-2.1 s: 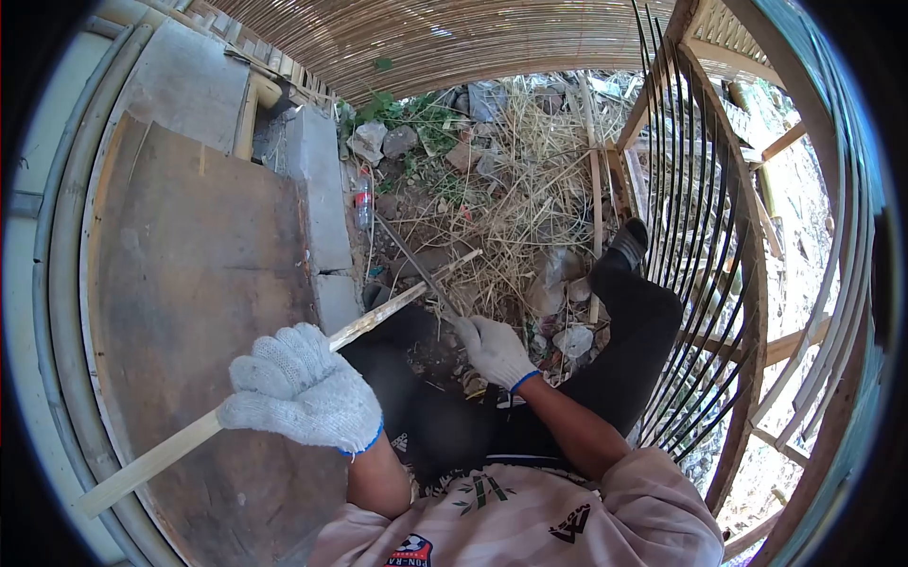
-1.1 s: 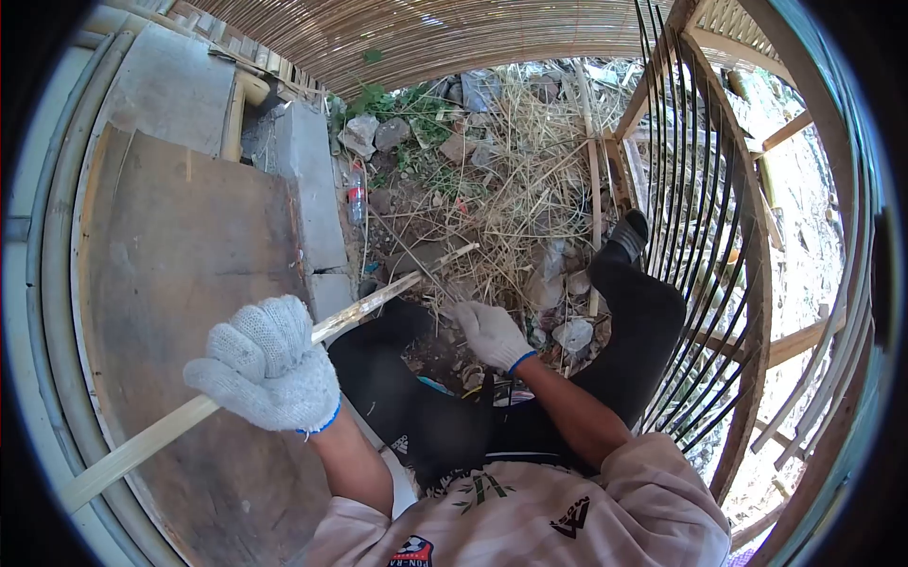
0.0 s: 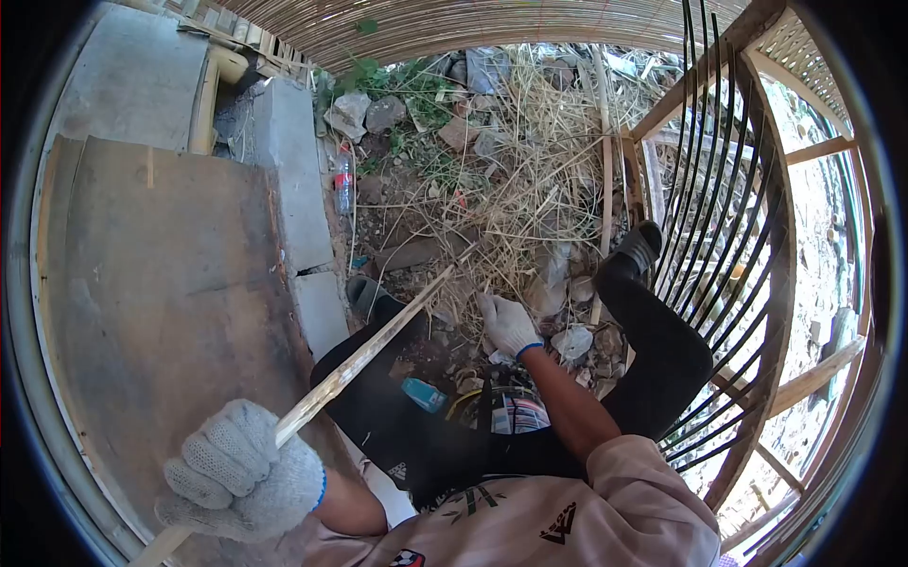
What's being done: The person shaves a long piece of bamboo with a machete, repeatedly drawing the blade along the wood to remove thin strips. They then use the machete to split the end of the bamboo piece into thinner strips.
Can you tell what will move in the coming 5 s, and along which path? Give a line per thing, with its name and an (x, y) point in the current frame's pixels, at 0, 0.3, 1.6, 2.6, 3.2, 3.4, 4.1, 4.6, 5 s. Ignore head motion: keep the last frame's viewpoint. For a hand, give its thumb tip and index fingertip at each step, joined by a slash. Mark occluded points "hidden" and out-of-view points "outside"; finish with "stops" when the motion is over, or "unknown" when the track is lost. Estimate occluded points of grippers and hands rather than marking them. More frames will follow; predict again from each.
long pale bamboo strip: (326, 390) (330, 391) (322, 463) (360, 406) (353, 397) (334, 393) (321, 495) (319, 474) (318, 460)
machete with dark steel blade: (465, 268) (471, 266) (318, 347) (462, 258) (479, 254) (474, 244) (315, 380) (289, 399) (337, 337)
left hand: (162, 499)/(228, 501) (160, 502)/(220, 505) outside/(285, 530) (240, 555)/(275, 501) (233, 548)/(255, 505) (246, 561)/(263, 523) outside/(285, 538) (245, 565)/(278, 529) (240, 565)/(272, 529)
right hand: (480, 299)/(484, 306) (481, 288)/(484, 291) (409, 423)/(391, 371) (484, 291)/(484, 277) (492, 276)/(495, 265) (491, 269)/(487, 281) (405, 451)/(385, 400) (391, 459)/(366, 412) (413, 406)/(400, 359)

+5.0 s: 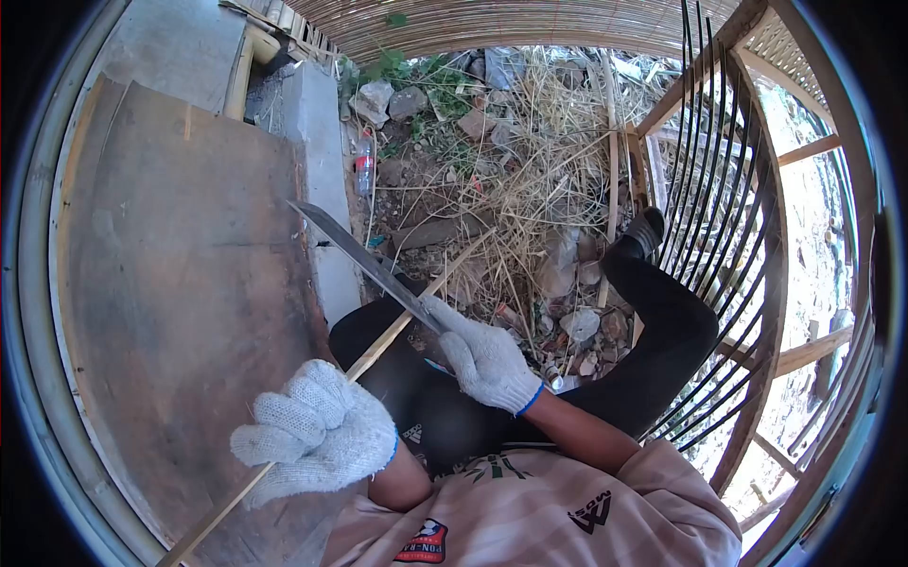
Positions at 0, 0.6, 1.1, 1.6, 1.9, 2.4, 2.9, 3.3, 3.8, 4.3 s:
long pale bamboo strip: (360, 366) (364, 355) (371, 323) (380, 329) (378, 353) (381, 367) (390, 357) (408, 345) (375, 364) (374, 362)
machete with dark steel blade: (376, 269) (466, 240) (492, 232) (513, 235) (449, 249) (420, 270) (358, 316) (362, 332) (380, 329) (448, 291)
left hand: (249, 501)/(298, 449) (239, 491)/(287, 451) (214, 462)/(262, 434) (250, 485)/(304, 426) (262, 495)/(302, 424) (263, 487)/(314, 423) (262, 488)/(332, 423) (261, 489)/(331, 426) (246, 476)/(322, 416) (237, 471)/(316, 418)
right hand: (446, 339)/(435, 295) (492, 274)/(491, 257) (507, 256)/(507, 250) (526, 256)/(524, 248) (498, 300)/(490, 272) (479, 336)/(469, 301) (469, 399)/(444, 345) (462, 407)/(446, 350) (478, 404)/(459, 352) (508, 354)/(497, 321)

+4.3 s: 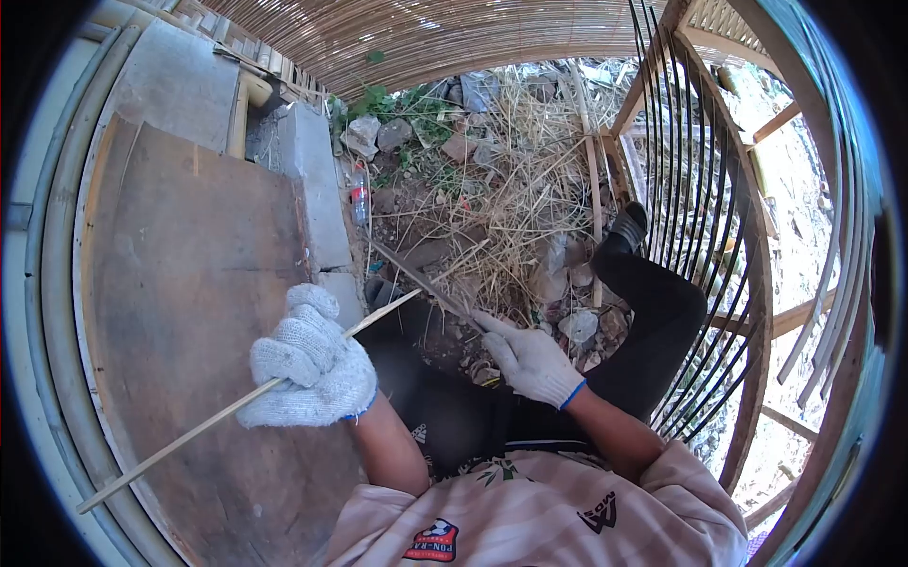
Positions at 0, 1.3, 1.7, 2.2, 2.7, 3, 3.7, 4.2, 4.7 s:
long pale bamboo strip: (355, 329) (346, 334) (362, 329) (351, 336) (335, 347) (342, 357) (340, 360) (354, 353) (360, 344)
machete with dark steel blade: (430, 288) (484, 282) (376, 316) (391, 309) (483, 301) (399, 319) (489, 299) (380, 324) (383, 302)
left hand: (237, 424)/(307, 378) (221, 408)/(291, 374) (232, 415)/(319, 374) (229, 415)/(307, 381) (224, 403)/(295, 367) (233, 376)/(299, 386) (233, 380)/(291, 390) (246, 399)/(315, 396) (255, 412)/(323, 400)
right hand: (489, 339)/(479, 312) (524, 328)/(518, 306) (461, 375)/(441, 338) (473, 357)/(458, 327) (526, 337)/(522, 313) (474, 370)/(462, 339) (514, 332)/(513, 311) (454, 372)/(439, 336) (460, 363)/(446, 329)

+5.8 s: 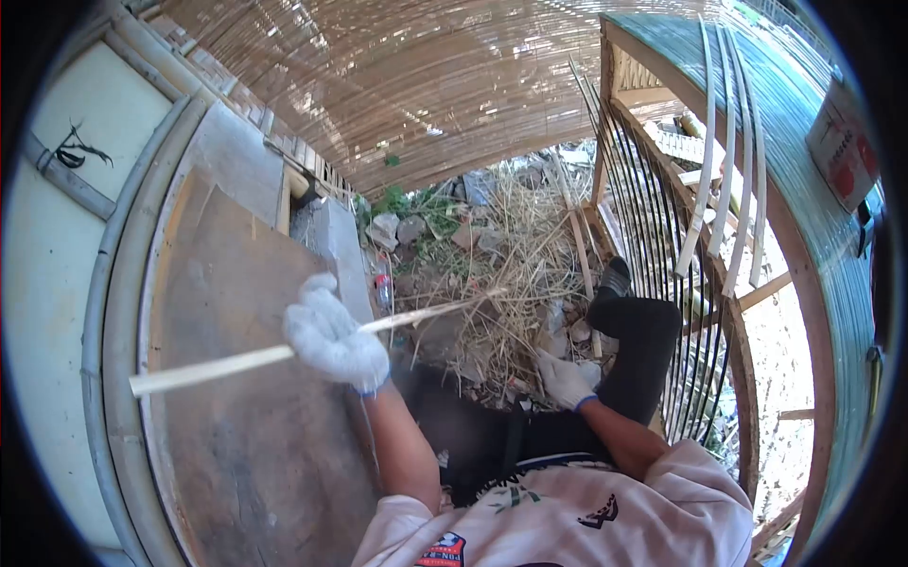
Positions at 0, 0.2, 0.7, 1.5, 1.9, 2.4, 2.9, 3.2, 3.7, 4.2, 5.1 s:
long pale bamboo strip: (372, 327) (375, 332) (358, 342) (350, 326) (345, 323) (352, 314) (362, 306) (370, 310) (359, 308) (359, 302) (357, 299)
machete with dark steel blade: (522, 337) (475, 296) (422, 337) (376, 337) (420, 327) (393, 327) (434, 323) (375, 321) (414, 319) (427, 317) (471, 316)
left hand: (297, 318)/(325, 330) (304, 318)/(330, 335) (273, 353)/(310, 354) (275, 332)/(309, 335) (260, 325)/(295, 339) (242, 349)/(294, 335) (279, 331)/(317, 315) (291, 339)/(332, 327) (280, 329)/(318, 322) (275, 304)/(310, 312) (272, 290)/(302, 304)
right hand: (537, 361)/(535, 344) (511, 334)/(507, 316) (469, 381)/(458, 358) (436, 380)/(426, 358) (455, 357)/(452, 346) (445, 359)/(437, 348) (469, 346)/(466, 340) (425, 345)/(417, 330) (452, 336)/(449, 329) (467, 333)/(462, 327) (492, 329)/(493, 328)

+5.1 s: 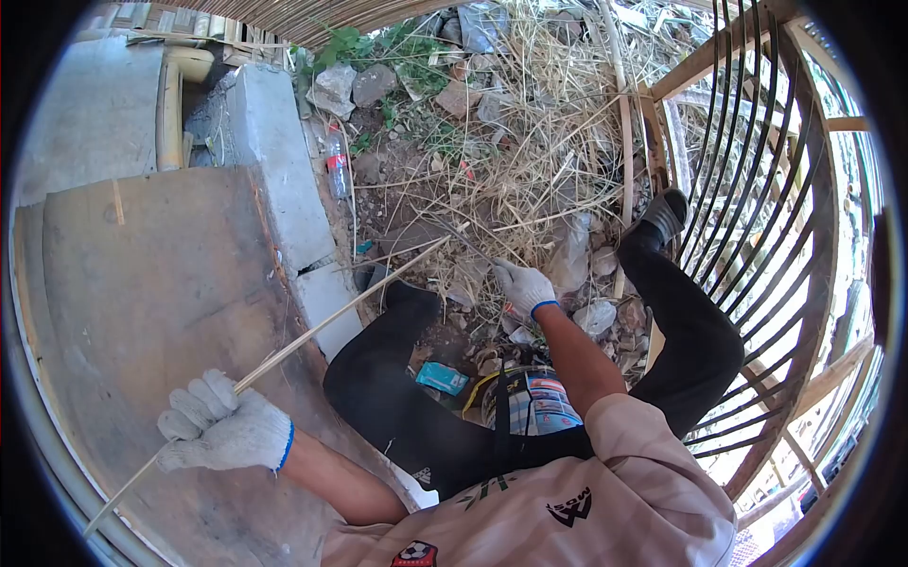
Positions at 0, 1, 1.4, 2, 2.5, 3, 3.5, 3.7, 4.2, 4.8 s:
long pale bamboo strip: (277, 359) (287, 347) (273, 361) (273, 368) (281, 354) (268, 394) (270, 430) (275, 420) (278, 397) (276, 386)
machete with dark steel blade: (465, 241) (480, 228) (491, 246) (459, 253) (493, 241) (493, 243) (392, 301) (338, 340) (449, 246) (473, 244)
left hand: (157, 461)/(201, 434) (144, 445)/(193, 427) (150, 444)/(195, 426) (154, 439)/(198, 430) (152, 441)/(196, 425) (167, 468)/(210, 444) (193, 504)/(227, 464) (191, 489)/(228, 461) (177, 478)/(222, 454) (172, 474)/(217, 449)
right hand: (497, 269)/(497, 260) (513, 250)/(509, 239) (521, 268)/(520, 257) (498, 279)/(493, 263) (522, 272)/(518, 259) (524, 268)/(524, 261) (454, 342)/(444, 311) (420, 381)/(403, 344) (486, 282)/(483, 263) (498, 277)/(497, 261)

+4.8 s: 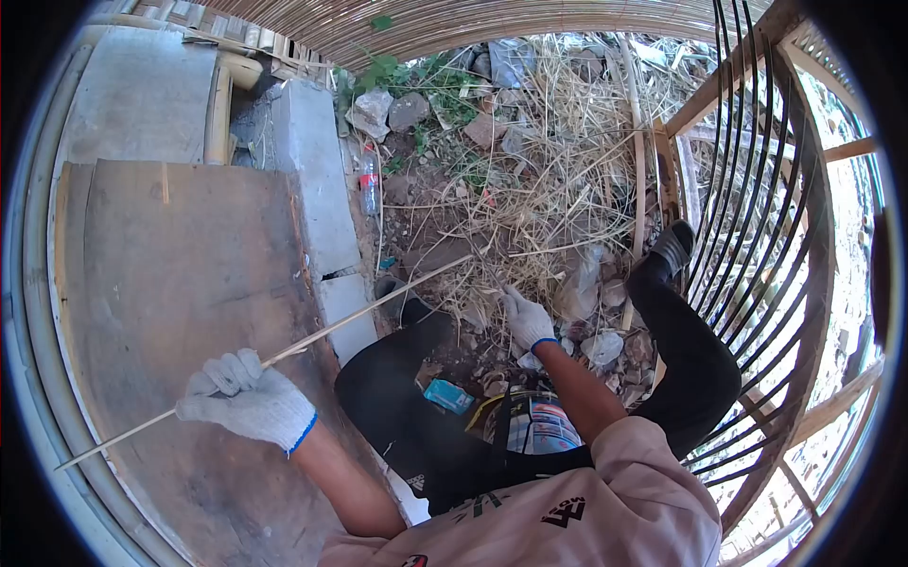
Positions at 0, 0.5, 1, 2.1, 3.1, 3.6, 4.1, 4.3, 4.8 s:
long pale bamboo strip: (287, 352) (283, 362) (281, 367) (328, 345) (335, 359) (322, 510) (398, 532) (427, 500) (453, 472)
machete with dark steel blade: (487, 265) (508, 276) (433, 263) (458, 276) (510, 275) (535, 235) (546, 252) (561, 288) (513, 363)
left hand: (172, 408)/(221, 396) (176, 414)/(225, 402) (185, 400)/(220, 394) (227, 389)/(272, 389) (249, 398)/(292, 394) (256, 556)/(284, 546) outside/(330, 561) (365, 555)/(370, 544) (407, 549)/(424, 522)
right hand: (507, 297)/(508, 283) (526, 301)/(528, 292) (473, 313)/(473, 288) (492, 309)/(488, 288) (528, 303)/(530, 294) (526, 286)/(521, 306) (537, 317)/(542, 303) (545, 347)/(553, 330) (467, 425)/(474, 410)

